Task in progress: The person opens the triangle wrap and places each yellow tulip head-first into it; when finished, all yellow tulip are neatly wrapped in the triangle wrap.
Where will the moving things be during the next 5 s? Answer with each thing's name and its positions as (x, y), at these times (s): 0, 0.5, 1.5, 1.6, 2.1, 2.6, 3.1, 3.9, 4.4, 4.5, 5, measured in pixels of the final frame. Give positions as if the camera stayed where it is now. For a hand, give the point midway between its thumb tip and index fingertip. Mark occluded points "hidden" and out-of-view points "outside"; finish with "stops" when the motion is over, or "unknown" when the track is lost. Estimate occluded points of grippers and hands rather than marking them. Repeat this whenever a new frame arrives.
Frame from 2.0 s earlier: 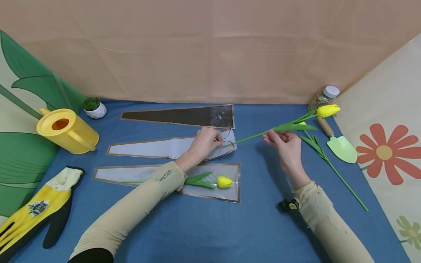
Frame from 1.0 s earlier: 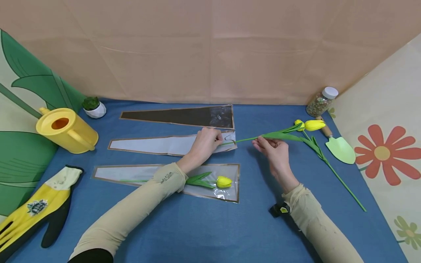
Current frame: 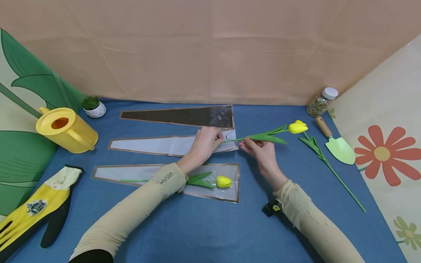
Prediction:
yellow tulip: (253, 137) (244, 137) (236, 137) (234, 137) (231, 138) (229, 140) (228, 141) (227, 148) stops
right hand: (243, 138) (236, 138) (228, 138) (228, 138) (228, 139) (223, 142) (228, 143) (248, 142) (264, 144) (263, 144) (259, 144)

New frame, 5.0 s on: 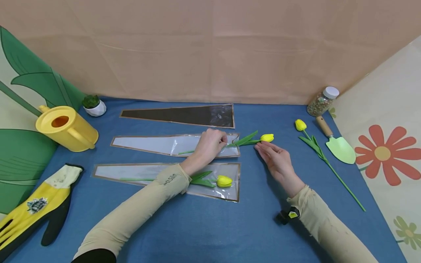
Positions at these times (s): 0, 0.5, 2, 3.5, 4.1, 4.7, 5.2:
yellow tulip: (227, 146) (227, 145) (228, 146) (228, 145) (224, 144) (218, 144) (210, 145)
right hand: (260, 143) (260, 140) (262, 141) (256, 135) (252, 136) (246, 139) (238, 141)

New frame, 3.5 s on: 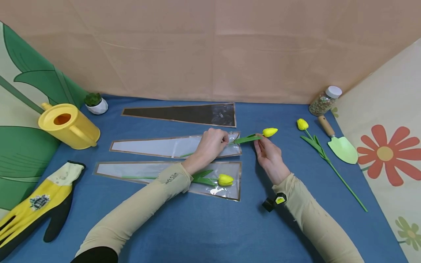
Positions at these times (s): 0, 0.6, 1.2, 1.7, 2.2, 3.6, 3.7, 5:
yellow tulip: (230, 144) (226, 143) (219, 143) (211, 144) (208, 144) (198, 145) (198, 145) (185, 147)
right hand: (257, 134) (253, 135) (248, 139) (239, 140) (237, 139) (245, 140) (246, 140) (233, 144)

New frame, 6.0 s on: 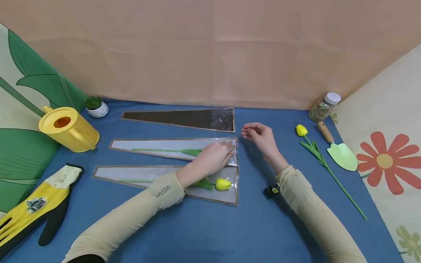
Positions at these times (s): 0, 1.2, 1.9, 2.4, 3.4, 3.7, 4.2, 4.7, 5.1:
left hand: (232, 152) (221, 119) (221, 120) (222, 120) (222, 119) (220, 117) (218, 115) stops
right hand: (243, 128) (233, 117) (230, 113) (229, 113) (228, 114) (229, 114) (232, 114) (232, 115) (238, 116)

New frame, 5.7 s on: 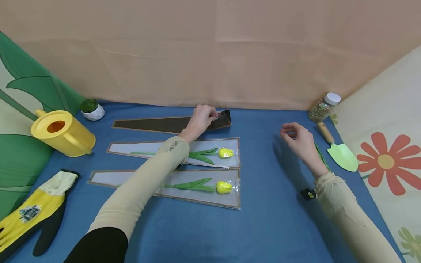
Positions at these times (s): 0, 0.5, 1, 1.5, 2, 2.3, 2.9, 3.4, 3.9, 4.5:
yellow tulip: (327, 166) (327, 166) (327, 166) (328, 170) (329, 169) (330, 160) (320, 134) (311, 125) (299, 120) (284, 114)
right hand: (279, 129) (314, 150) (322, 166) (324, 168) (326, 168) (325, 159) (315, 136) (299, 128) (286, 121) (271, 115)

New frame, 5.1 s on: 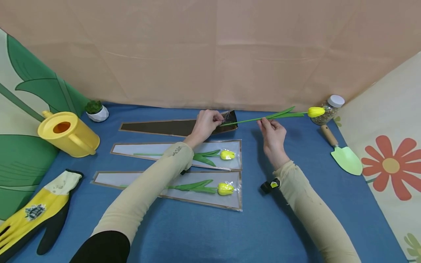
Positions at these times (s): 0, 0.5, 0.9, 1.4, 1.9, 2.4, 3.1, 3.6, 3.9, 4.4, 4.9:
yellow tulip: (270, 118) (259, 118) (251, 119) (243, 119) (238, 121) (233, 121) (230, 122) (230, 122) (230, 124) (228, 127) (228, 127)
right hand: (260, 118) (251, 119) (243, 120) (236, 120) (232, 122) (229, 122) (227, 123) (227, 124) (227, 125) (237, 123) (260, 125)

